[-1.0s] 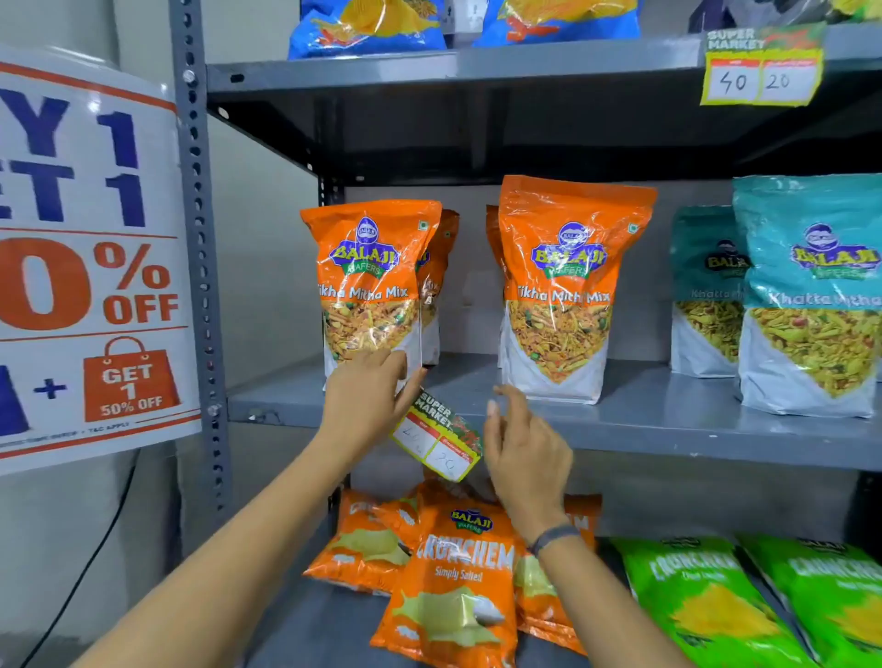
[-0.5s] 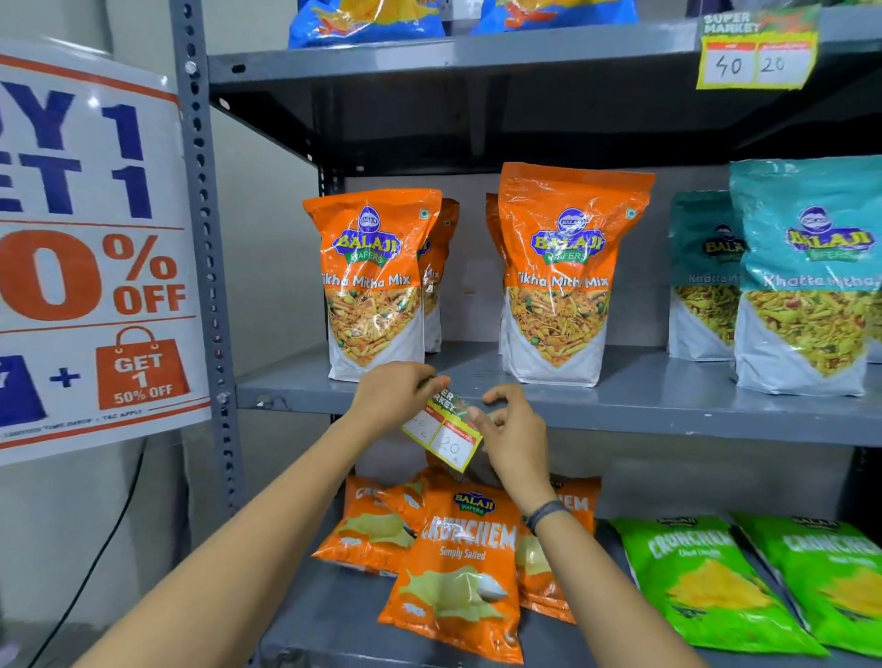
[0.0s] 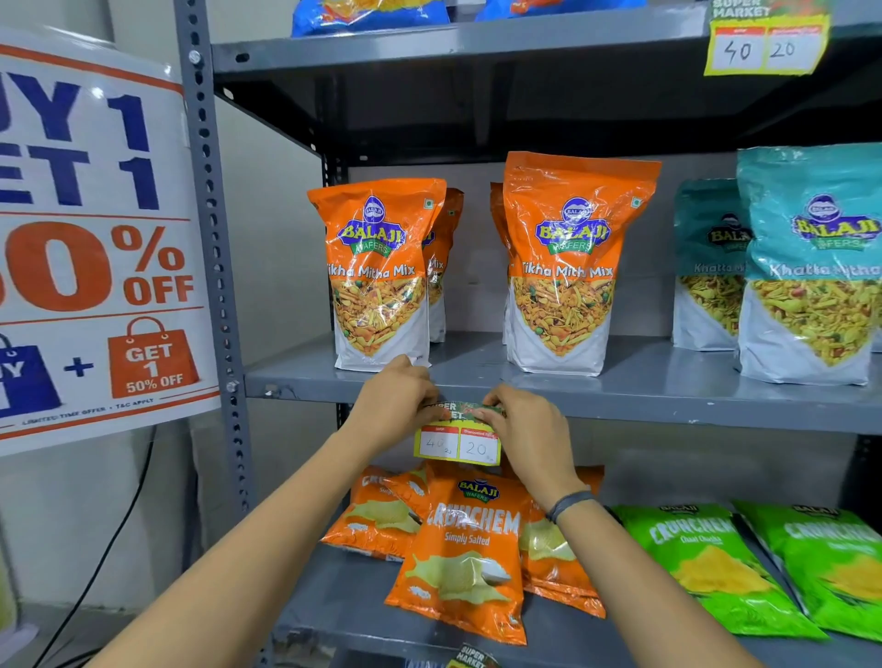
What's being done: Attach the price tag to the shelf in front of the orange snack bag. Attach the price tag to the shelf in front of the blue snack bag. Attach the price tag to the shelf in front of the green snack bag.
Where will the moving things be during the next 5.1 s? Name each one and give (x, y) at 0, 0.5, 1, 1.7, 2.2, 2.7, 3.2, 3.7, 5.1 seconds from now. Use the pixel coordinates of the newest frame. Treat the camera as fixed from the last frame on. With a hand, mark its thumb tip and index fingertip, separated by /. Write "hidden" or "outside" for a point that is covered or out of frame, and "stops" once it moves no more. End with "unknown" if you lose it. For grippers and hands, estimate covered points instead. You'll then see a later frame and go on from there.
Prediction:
yellow supermarket price tag: (458, 434) (460, 416) (450, 415) stops
left hand: (451, 406)/(431, 402) (465, 385)/(420, 395) (610, 377)/(602, 366) outside outside outside outside outside outside
right hand: (473, 402)/(487, 405) (482, 383)/(498, 391) (688, 381)/(688, 394) outside outside outside outside outside outside

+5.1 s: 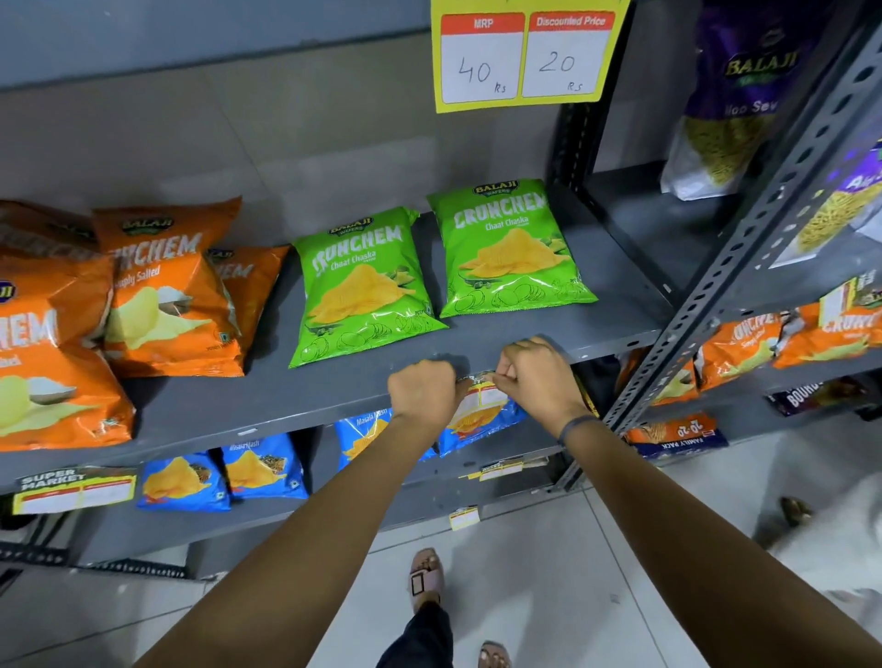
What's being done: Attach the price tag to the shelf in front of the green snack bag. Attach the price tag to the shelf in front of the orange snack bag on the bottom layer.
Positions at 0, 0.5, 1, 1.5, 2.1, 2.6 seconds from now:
left hand: (466, 379)/(437, 388) (318, 409)/(303, 431) (22, 486)/(2, 491) (33, 470)/(15, 500) (53, 484)/(46, 485) (39, 474)/(22, 493)
right hand: (494, 377)/(506, 378) (385, 418)/(390, 417) (102, 484)/(115, 500) (117, 477)/(119, 488) (116, 467)/(122, 476) (92, 464)/(112, 468)

